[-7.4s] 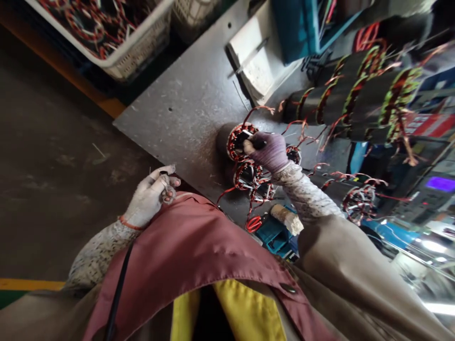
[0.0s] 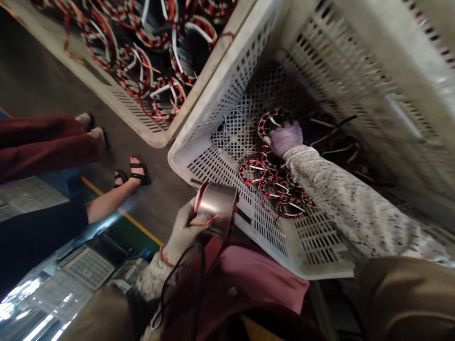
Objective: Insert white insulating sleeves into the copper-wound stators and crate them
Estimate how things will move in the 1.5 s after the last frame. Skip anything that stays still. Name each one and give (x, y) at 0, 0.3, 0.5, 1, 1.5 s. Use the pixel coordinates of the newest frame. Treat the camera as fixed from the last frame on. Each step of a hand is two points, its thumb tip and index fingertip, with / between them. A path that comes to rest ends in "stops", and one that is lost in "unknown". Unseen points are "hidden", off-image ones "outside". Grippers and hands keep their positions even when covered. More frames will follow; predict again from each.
copper-wound stator: hidden (230, 142) (250, 148) (237, 177) hidden
right hand: (263, 138)/(273, 139) (278, 139)/(280, 133) (288, 164)/(283, 160) (270, 281)/(264, 273) outside

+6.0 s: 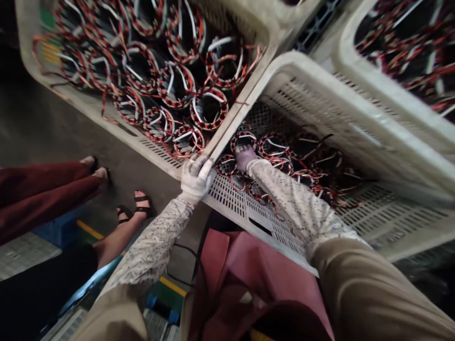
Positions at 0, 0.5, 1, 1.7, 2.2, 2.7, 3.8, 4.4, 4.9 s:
right hand: (237, 166)/(236, 150) outside outside unknown

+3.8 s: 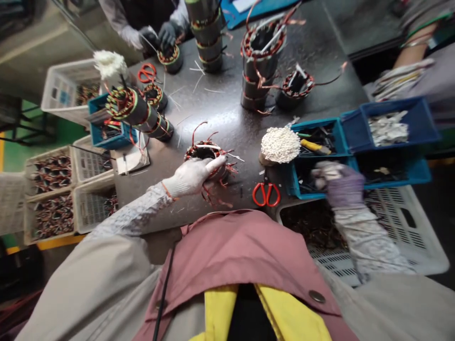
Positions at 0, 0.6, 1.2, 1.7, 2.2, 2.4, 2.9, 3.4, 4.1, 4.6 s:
stack of copper-wound stators: (208, 164) (210, 163) (203, 163) (195, 159) (202, 159) (202, 161) (205, 162) (203, 162) (197, 158) (196, 159)
black insulating sleeve: hidden (232, 151) (222, 156) (218, 154) (226, 154) (228, 154) (233, 156) (233, 157) (220, 155) (219, 153)
black insulating sleeve: hidden hidden hidden hidden hidden (268, 179) (235, 179) (232, 174) hidden hidden
left hand: (209, 183)/(221, 159) (214, 179)/(229, 164) (209, 181)/(223, 170) (207, 177)/(215, 161) (209, 179)/(215, 163) (211, 179)/(218, 163) (212, 180)/(222, 164) (212, 180)/(222, 163) (207, 176)/(216, 160) (207, 180)/(209, 162)
right hand: (314, 167)/(312, 167) (230, 154)/(235, 152) (221, 156)/(218, 159) (313, 184)/(310, 184) unknown

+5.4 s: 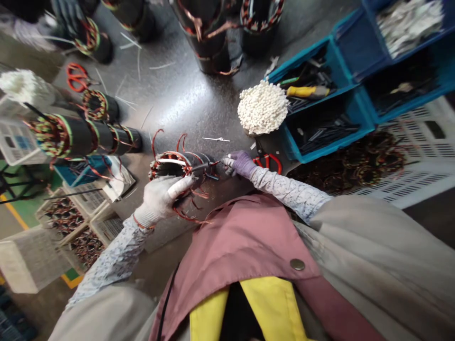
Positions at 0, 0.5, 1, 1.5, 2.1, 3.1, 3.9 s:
stack of copper-wound stators: (178, 169) (178, 167) (176, 166) (176, 167) (177, 166) (173, 171) (169, 190)
black insulating sleeve: (200, 167) (200, 168) (202, 170) (203, 169) (201, 169) (200, 154) hidden
left hand: (189, 193)/(195, 177) (189, 193)/(196, 179) (190, 193)/(197, 177) (190, 194)/(197, 179) (189, 195)/(197, 179) (195, 192)/(195, 168) (138, 168)/(130, 146)
right hand: (221, 162)/(224, 163) (216, 161)/(223, 163) (216, 160)/(223, 165) (223, 162)/(223, 167) (214, 169)/(220, 173) (219, 160)/(218, 158) (178, 155)/(184, 150)

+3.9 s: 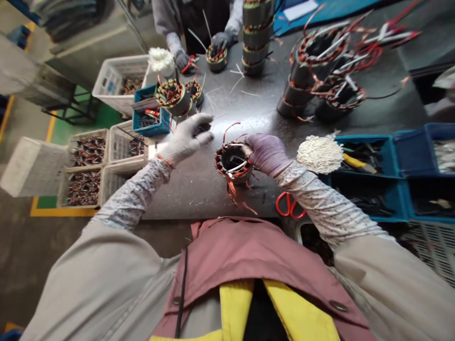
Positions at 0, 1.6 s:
stack of copper-wound stators: (235, 163) (333, 154)
blue bin of white pieces: (430, 150) outside
left hand: (214, 138)/(218, 122) (417, 108)/(413, 109)
right hand: (243, 147)/(245, 147) outside/(453, 165)

